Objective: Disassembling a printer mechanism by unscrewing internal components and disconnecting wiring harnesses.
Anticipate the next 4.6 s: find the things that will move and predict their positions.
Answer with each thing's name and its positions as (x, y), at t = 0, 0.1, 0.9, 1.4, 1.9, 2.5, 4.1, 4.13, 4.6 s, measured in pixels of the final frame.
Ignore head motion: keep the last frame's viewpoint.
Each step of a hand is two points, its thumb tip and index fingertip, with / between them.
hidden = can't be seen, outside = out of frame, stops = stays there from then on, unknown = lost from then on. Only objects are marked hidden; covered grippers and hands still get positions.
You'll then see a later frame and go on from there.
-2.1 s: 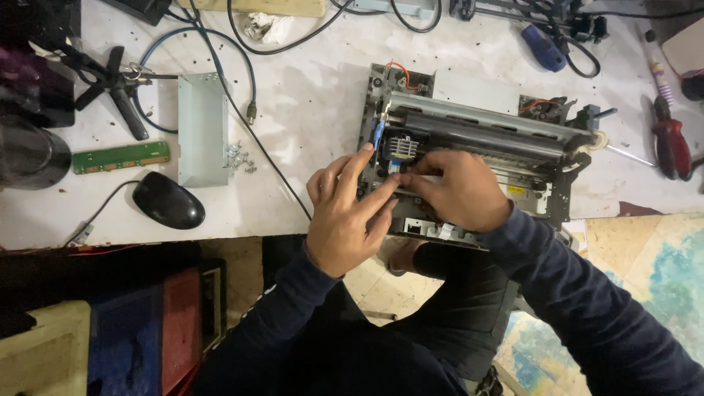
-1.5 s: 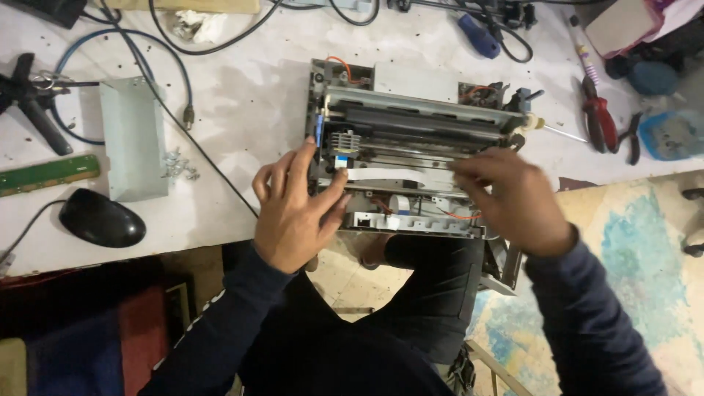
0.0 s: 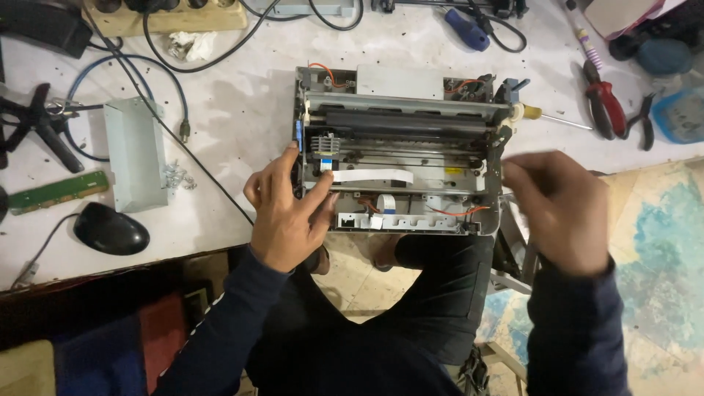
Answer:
finned print head carriage with ribbon cable: (324, 145) (324, 145) (335, 148) (439, 158) (495, 156) (483, 156) (477, 150) stops
left hand: (327, 195)/(330, 178) (333, 192)/(340, 166) (334, 154)/(319, 143) (445, 161)/(426, 149) (494, 168)/(480, 145) (482, 172)/(472, 142) unknown
right hand: (509, 168)/(509, 167) (546, 187)/(535, 187) (493, 227)/(511, 201) (492, 226)/(510, 199) (496, 227)/(511, 200) (499, 221)/(503, 198) outside/(680, 4) outside/(679, 4) (677, 18)/outside

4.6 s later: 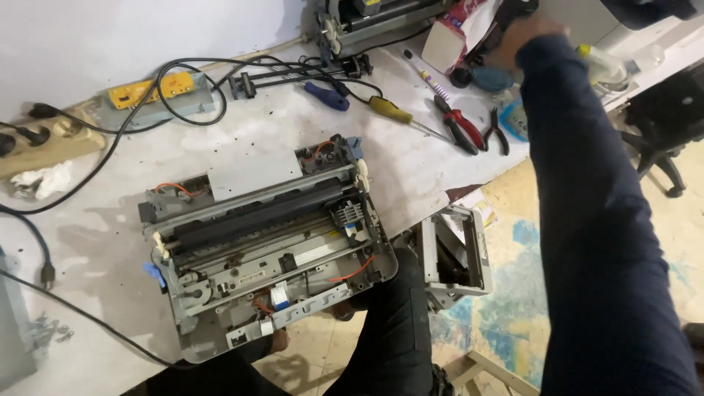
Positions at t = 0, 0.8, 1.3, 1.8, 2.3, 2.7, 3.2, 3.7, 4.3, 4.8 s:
small white tissue wad: hidden hidden (269, 275) (275, 276) (293, 250) (449, 248) (271, 278) (257, 280) (258, 278) (262, 272)
right hand: (483, 55)/(519, 43) (448, 103)/(443, 96) (278, 270)/(266, 273) (274, 269)/(271, 269) (305, 259)/(298, 253) (438, 246)/(437, 231) (280, 283)/(261, 263) (267, 263)/(257, 271) (279, 264)/(264, 275) (281, 262)/(263, 276)

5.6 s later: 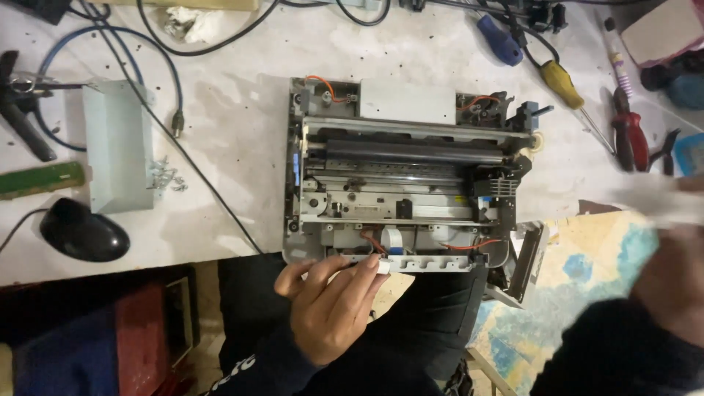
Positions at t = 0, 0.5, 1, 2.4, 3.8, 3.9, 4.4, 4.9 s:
orange wire: (475, 246) (475, 246) (475, 246) (475, 246) (475, 246) (475, 246) (475, 246) (495, 258)
left hand: (387, 270)/(372, 262) (298, 288)/(295, 275) (223, 304)/(157, 290) (366, 300)/(350, 275) (289, 305)/(240, 258) (299, 305)/(256, 258) (317, 291)/(281, 239) (320, 285)/(283, 235)

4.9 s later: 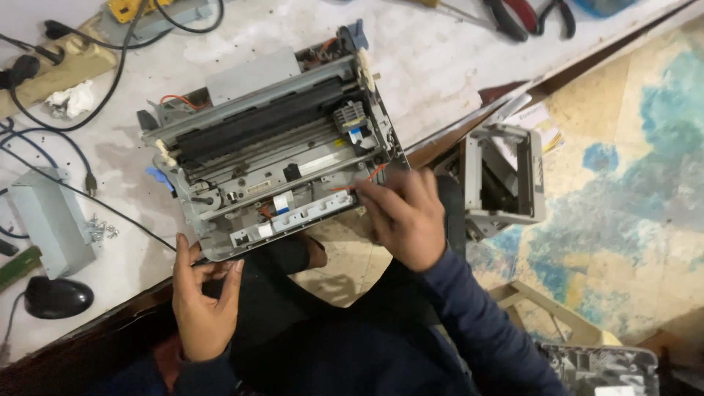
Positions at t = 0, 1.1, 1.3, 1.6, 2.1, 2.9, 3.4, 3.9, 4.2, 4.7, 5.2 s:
yellow-handled screwdriver: (443, 7) (443, 7) (443, 7) (443, 7) outside hidden hidden hidden (415, 289) (348, 299) (318, 310)
left hand: (238, 266)/(178, 236) (243, 263)/(190, 233) (240, 266)/(182, 233) (209, 288)/(137, 262) (178, 302)/(106, 294) (176, 295)/(125, 284) (107, 235)/(99, 228) (116, 239)/(117, 230) (105, 242)/(108, 231) (69, 269)/(79, 258) (184, 323)/(180, 319)
right hand: (367, 191)/(364, 182) (366, 203)/(366, 195) (399, 176)/(398, 175) outside (428, 9)/outside unknown

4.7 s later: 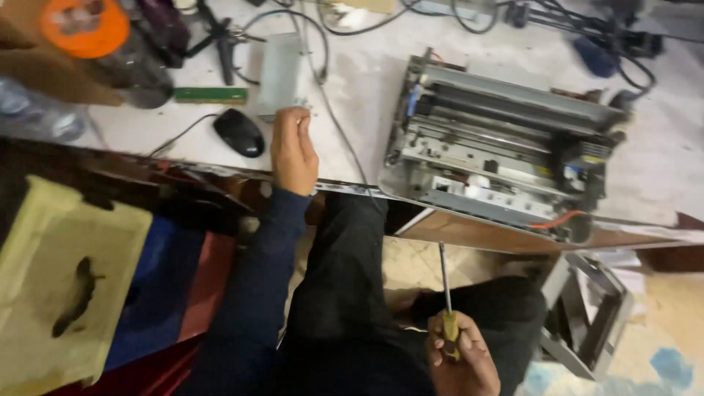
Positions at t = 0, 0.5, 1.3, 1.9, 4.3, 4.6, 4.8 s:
yellow-handled screwdriver: (449, 308) (447, 290) (488, 303) (482, 323) (546, 341) (554, 340) (555, 338)
small silver screw: hidden (382, 217) (427, 235) (442, 257) (510, 249) (517, 247) (518, 244)
left hand: (302, 122)/(310, 120) (373, 219)/(373, 213) (423, 234)/(432, 233) (460, 259)/(470, 259) unknown
right hand: (469, 336)/(448, 318) (446, 318)/(444, 299) (479, 327)/(481, 316) (485, 352)/(466, 331) (523, 365)/(515, 341) (527, 364)/(518, 341) (528, 361)/(519, 340)

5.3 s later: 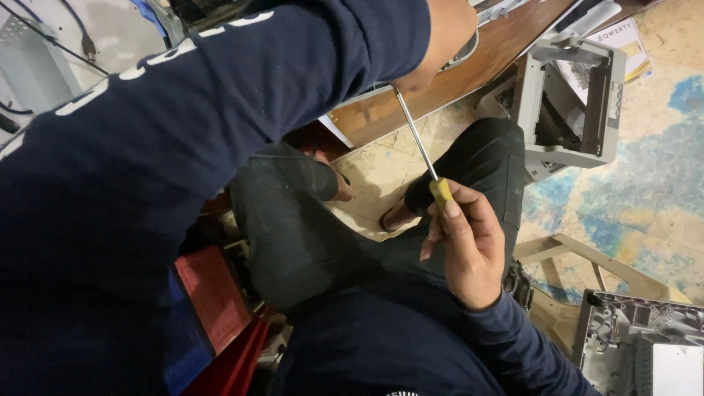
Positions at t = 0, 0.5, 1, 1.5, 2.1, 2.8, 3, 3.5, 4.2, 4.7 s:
yellow-handled screwdriver: (435, 178) (430, 174) (427, 180) (416, 178) (408, 174) stops
left hand: (399, 68)/(399, 64) (406, 65)/(409, 60) (407, 58)/(414, 59) (443, 20)/(424, 21) (261, 117)/(233, 79) (331, 46)/(337, 54) (339, 49)/(339, 49) (355, 62)/(345, 48) (402, 58)/(347, 44) (392, 86)/(347, 54)
right hand: (449, 208)/(440, 187) (444, 203)/(435, 183) (450, 203)/(423, 191) (434, 190)/(401, 188) (423, 193)/(410, 191) (412, 193)/(390, 171) (411, 192)/(402, 189) (419, 183)/(393, 192) (411, 193)/(402, 201) (420, 184)/(385, 191)

